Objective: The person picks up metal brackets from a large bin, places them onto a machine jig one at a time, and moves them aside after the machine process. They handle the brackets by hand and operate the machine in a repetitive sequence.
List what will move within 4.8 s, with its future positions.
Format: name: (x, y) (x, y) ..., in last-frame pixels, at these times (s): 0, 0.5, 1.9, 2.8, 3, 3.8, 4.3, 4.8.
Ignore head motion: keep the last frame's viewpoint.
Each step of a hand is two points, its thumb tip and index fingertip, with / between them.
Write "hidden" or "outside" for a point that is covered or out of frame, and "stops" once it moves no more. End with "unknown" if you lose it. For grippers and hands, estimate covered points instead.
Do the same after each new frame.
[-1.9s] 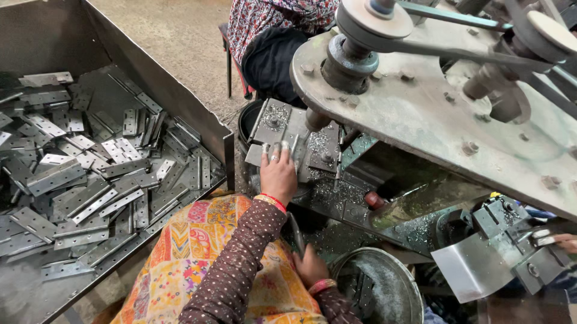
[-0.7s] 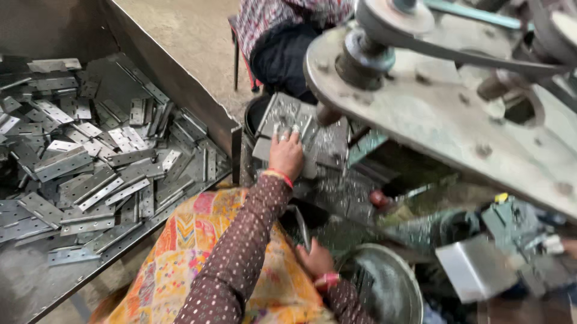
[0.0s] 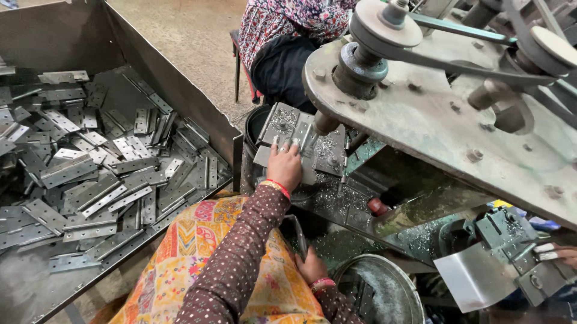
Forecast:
bent metal machine lever: (300, 236) (300, 236) (313, 230) (305, 229) (306, 227) (301, 236) (300, 239) (299, 240)
steel hinge bracket: hidden hidden (121, 188) (281, 168) (294, 174) (302, 158) (305, 150) (305, 142)
left hand: (296, 161)/(297, 158) (298, 157)/(299, 156) (134, 193)/(136, 190) (281, 177)/(268, 156) (297, 194)/(290, 177) (296, 170)/(295, 161) stops
right hand: (296, 254)/(306, 252) (295, 254)/(305, 252) (309, 252)/(321, 252) (300, 250)/(316, 250) (301, 247)/(317, 248) (298, 258)/(313, 250) (296, 256)/(306, 255) (295, 258)/(304, 256)

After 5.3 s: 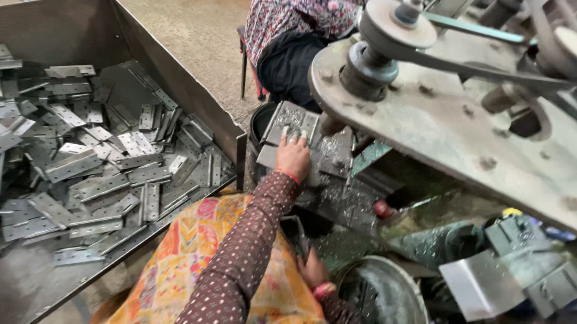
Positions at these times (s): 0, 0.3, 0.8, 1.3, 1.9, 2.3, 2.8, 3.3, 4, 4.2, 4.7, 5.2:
bent metal machine lever: (302, 238) (306, 231) (308, 228) (307, 229) (306, 236) (308, 231) (310, 226) (305, 235) (309, 229) (302, 238) (304, 236) (314, 230)
steel hinge bracket: (311, 131) (306, 152) (306, 158) (297, 167) (308, 151) (307, 152) (307, 152) (308, 151) (312, 141) (311, 137) (313, 127) (316, 125)
left hand: (303, 153)/(303, 147) (304, 179)/(301, 169) (309, 165)/(310, 159) (293, 179)/(285, 161) (305, 161)/(303, 150) (305, 162)/(300, 151) (303, 163)/(301, 152) (303, 164)/(301, 157) (305, 158)/(302, 152) (306, 159)/(305, 153) (309, 152)/(308, 148) (219, 199)/(221, 187)
right hand: (298, 255)/(308, 248) (302, 252)/(315, 254) (304, 248)/(317, 249) (302, 250)/(318, 251) (300, 252)/(313, 247) (302, 250)/(316, 250) (306, 246)/(320, 247) (300, 253)/(313, 248) (306, 253)/(321, 255) (297, 254)/(308, 253) (299, 252)/(311, 250) (311, 255)/(323, 258)

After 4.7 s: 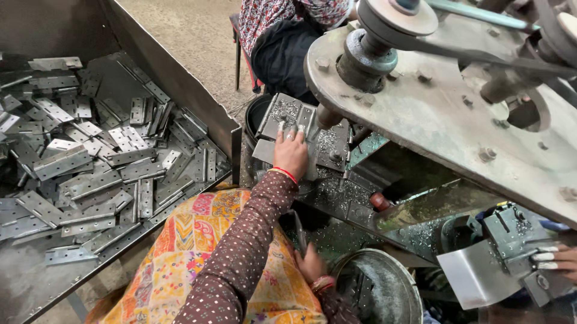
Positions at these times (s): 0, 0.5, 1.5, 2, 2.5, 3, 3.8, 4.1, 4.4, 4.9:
bent metal machine lever: (299, 232) (309, 227) (312, 224) (315, 224) (306, 225) stops
steel hinge bracket: (87, 226) (87, 226) (86, 218) (90, 229) (115, 194) (300, 157) (304, 148) (302, 145) (306, 143) (308, 139)
left hand: (303, 149)/(302, 144) (213, 198)/(214, 185) (111, 215)/(95, 202) (125, 229)/(97, 215) (120, 205)/(126, 187) (300, 179)/(304, 164) (297, 165)/(295, 158) (298, 163)/(295, 157) (299, 159)/(296, 151) (302, 154)/(300, 148)
right hand: (295, 249)/(307, 246) (307, 251)/(319, 254) (309, 247)/(319, 249) (310, 245)/(321, 250) (302, 246)/(314, 247) stops

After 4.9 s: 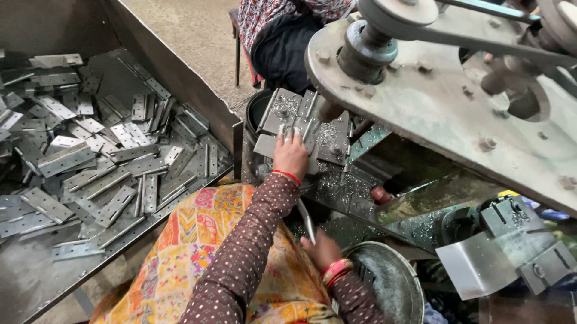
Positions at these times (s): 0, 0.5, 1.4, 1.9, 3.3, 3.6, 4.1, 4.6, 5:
steel hinge bracket: (306, 133) (306, 129) (304, 125) (307, 111) stops
steel hinge bracket: (115, 205) (115, 205) (115, 205) (106, 211) (278, 153) (281, 157) (302, 139) (305, 136) (302, 142)
left hand: (301, 149)/(298, 143) (302, 148)/(299, 144) (308, 152)/(306, 154) (129, 199)/(127, 195) (276, 171)/(280, 147) (283, 167)/(267, 148) (299, 153)/(294, 150) (300, 152)/(295, 146) (301, 160)/(297, 155)

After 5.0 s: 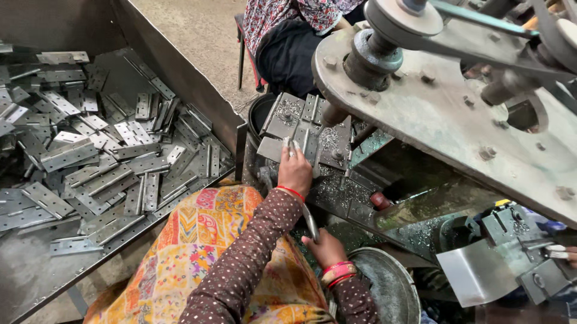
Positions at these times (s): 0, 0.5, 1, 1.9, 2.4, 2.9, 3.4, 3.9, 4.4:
steel hinge bracket: (306, 144) (305, 146) (306, 141) (306, 141) (310, 135) (310, 129) (311, 125) (312, 123) (304, 165)
left hand: (304, 162)/(299, 157) (302, 164)/(297, 159) (301, 161)/(297, 154) (299, 157)/(294, 151) (303, 153)/(300, 150) (304, 147)/(301, 145) (305, 145)/(304, 143) (307, 144)/(306, 139) (313, 175)/(315, 169)

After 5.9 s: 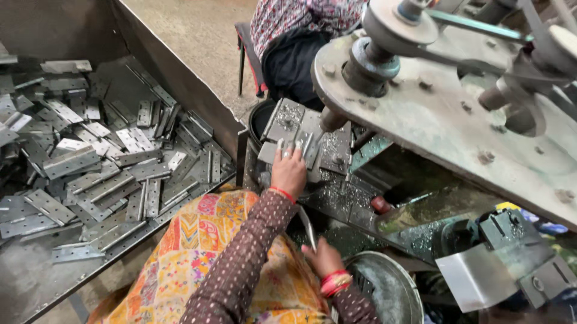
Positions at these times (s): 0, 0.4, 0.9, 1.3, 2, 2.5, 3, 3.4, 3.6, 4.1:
bent metal machine lever: (307, 229) (303, 232) (304, 237) (304, 236) (303, 238) (315, 232) (323, 233) (325, 230) (319, 230) (314, 231)
steel hinge bracket: (306, 149) (304, 144) (308, 145) (311, 136) (310, 129) (302, 129) hidden hidden hidden hidden
steel hinge bracket: (151, 198) (151, 198) (151, 198) (151, 198) (151, 198) (151, 198) (155, 197) (146, 190) (174, 174) (293, 164)
left hand: (301, 165)/(299, 157) (302, 158)/(299, 154) (303, 162)/(302, 154) (306, 154)/(304, 149) (304, 154)/(304, 150) (298, 152)/(296, 148) (159, 200)/(151, 194) (144, 200)/(139, 185) (168, 183)/(166, 164) (284, 172)/(282, 151)
right hand: (304, 248)/(315, 246) (300, 250)/(312, 249) (297, 252)/(308, 252) (301, 252)/(311, 254) (296, 252)/(307, 249) (311, 253)/(326, 256) (317, 249)/(328, 252) (318, 247)/(331, 252) (313, 247)/(326, 248) (310, 250)/(321, 249)

